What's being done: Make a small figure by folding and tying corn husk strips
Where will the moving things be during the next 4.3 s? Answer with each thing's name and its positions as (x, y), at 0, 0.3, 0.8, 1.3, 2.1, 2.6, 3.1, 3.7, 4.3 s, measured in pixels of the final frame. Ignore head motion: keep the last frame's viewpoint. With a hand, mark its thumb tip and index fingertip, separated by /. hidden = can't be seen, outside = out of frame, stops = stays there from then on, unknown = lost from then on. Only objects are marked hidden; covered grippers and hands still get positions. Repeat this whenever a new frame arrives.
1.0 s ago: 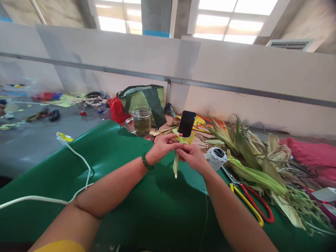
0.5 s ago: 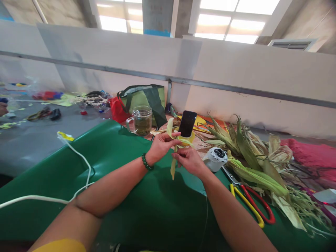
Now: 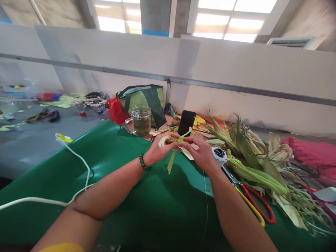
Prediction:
knotted pale green corn husk strips: (180, 141) (178, 143) (177, 142) (179, 144) (176, 147) (178, 146) (182, 143) (181, 146) (180, 148)
left hand: (184, 143)/(179, 138) (184, 144)/(181, 142) (182, 142)/(180, 141) (183, 146)/(182, 145) (179, 148)/(178, 148) (183, 145)/(179, 141) (180, 142)/(181, 142) (185, 143)/(182, 150) (182, 139)/(180, 149)
right hand: (182, 142)/(182, 143) (182, 144)/(180, 147) (182, 145)/(181, 149) (182, 143)/(181, 146) (187, 146)/(186, 149) (176, 149)/(181, 147) (179, 145)/(182, 141) (181, 141)/(183, 144) (191, 136)/(192, 135)

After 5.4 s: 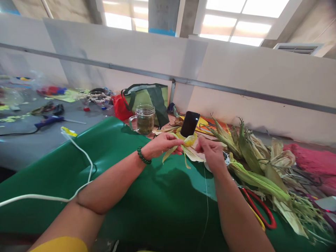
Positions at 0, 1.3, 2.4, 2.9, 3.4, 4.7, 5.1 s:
knotted pale green corn husk strips: (183, 145) (180, 150) (181, 139) (182, 142) (183, 146) (179, 137) (179, 145)
left hand: (187, 141)/(182, 145) (185, 166)/(182, 168) (178, 138)/(180, 133) (183, 132)/(186, 143) (188, 147)/(183, 149) (171, 132)/(174, 128) (183, 140)/(179, 151)
right hand: (197, 136)/(196, 150) (178, 151)/(180, 154) (184, 145)/(181, 143) (184, 144)/(181, 148) (183, 150)/(185, 155) (190, 140)/(186, 152) (182, 144)/(184, 147)

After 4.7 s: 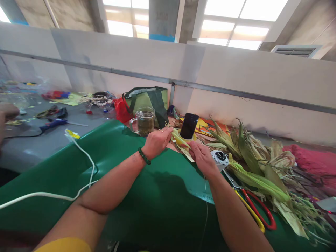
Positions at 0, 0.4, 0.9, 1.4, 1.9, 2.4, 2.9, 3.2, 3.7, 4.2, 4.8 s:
knotted pale green corn husk strips: (178, 139) (179, 146) (182, 143) (180, 145) (179, 143) (182, 145) (182, 147) (183, 146) (175, 144) (175, 146) (174, 151)
left hand: (171, 134)/(174, 129) (182, 141)/(179, 152) (187, 150)/(186, 147) (184, 143)/(182, 142) (185, 147)/(184, 144) (185, 148)/(186, 148) (186, 150)/(184, 148) (187, 148)/(182, 149) (179, 143)/(175, 142) (180, 147)/(176, 145) (180, 151)/(177, 149)
right hand: (188, 140)/(185, 153) (181, 145)/(184, 148) (184, 146)/(179, 147) (184, 146)/(183, 149) (176, 151)/(172, 154) (182, 144)/(184, 148) (183, 143)/(188, 146) (186, 142)/(188, 145) (186, 150)/(175, 148) (179, 153)/(170, 153) (176, 155)/(172, 156)

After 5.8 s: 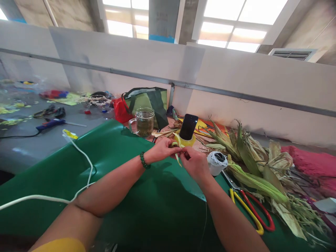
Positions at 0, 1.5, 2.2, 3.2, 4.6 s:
knotted pale green corn husk strips: (180, 148) (178, 149) (179, 149) (182, 153) (177, 141)
left hand: (184, 150)/(178, 153) (179, 155)/(173, 156) (174, 152)/(177, 147) (191, 164)/(183, 165) (183, 143)/(180, 147)
right hand: (181, 152)/(179, 154) (179, 152)/(176, 153) (181, 150)/(177, 149) (185, 147)/(188, 154) (193, 148)/(188, 146)

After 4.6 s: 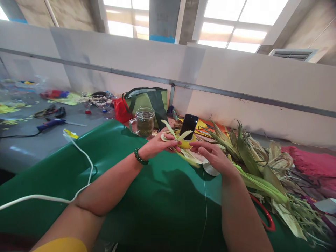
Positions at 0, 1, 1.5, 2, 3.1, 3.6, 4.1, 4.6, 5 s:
knotted pale green corn husk strips: (177, 141) (181, 149) (176, 155) (183, 157) (184, 150) (183, 151) (182, 150) (177, 141) (176, 144)
left hand: (183, 143)/(180, 147) (184, 155)/(183, 157) (182, 162)/(179, 159) (186, 165)/(182, 168) (187, 148)/(183, 156) (186, 157)/(183, 156) (183, 148)/(179, 151) (182, 142)/(179, 141) (180, 142)/(178, 143)
right hand: (193, 148)/(188, 146) (183, 148)/(183, 150) (172, 158)/(173, 153) (185, 147)/(185, 152) (192, 138)/(192, 151) (183, 145)/(184, 151) (182, 154)/(185, 162) (175, 156)/(176, 160) (170, 156)/(186, 167)

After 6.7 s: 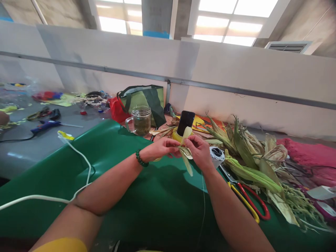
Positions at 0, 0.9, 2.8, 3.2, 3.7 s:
knotted pale green corn husk strips: (181, 146) (178, 143) (170, 156) (170, 146) (172, 143)
left hand: (182, 151)/(183, 150) (181, 145)/(180, 145) (173, 156)/(173, 160) (167, 144)/(165, 145) (167, 143)/(169, 148)
right hand: (184, 140)/(185, 144) (177, 145)/(179, 145) (162, 170)/(165, 152) (176, 149)/(167, 147) (188, 143)/(181, 142)

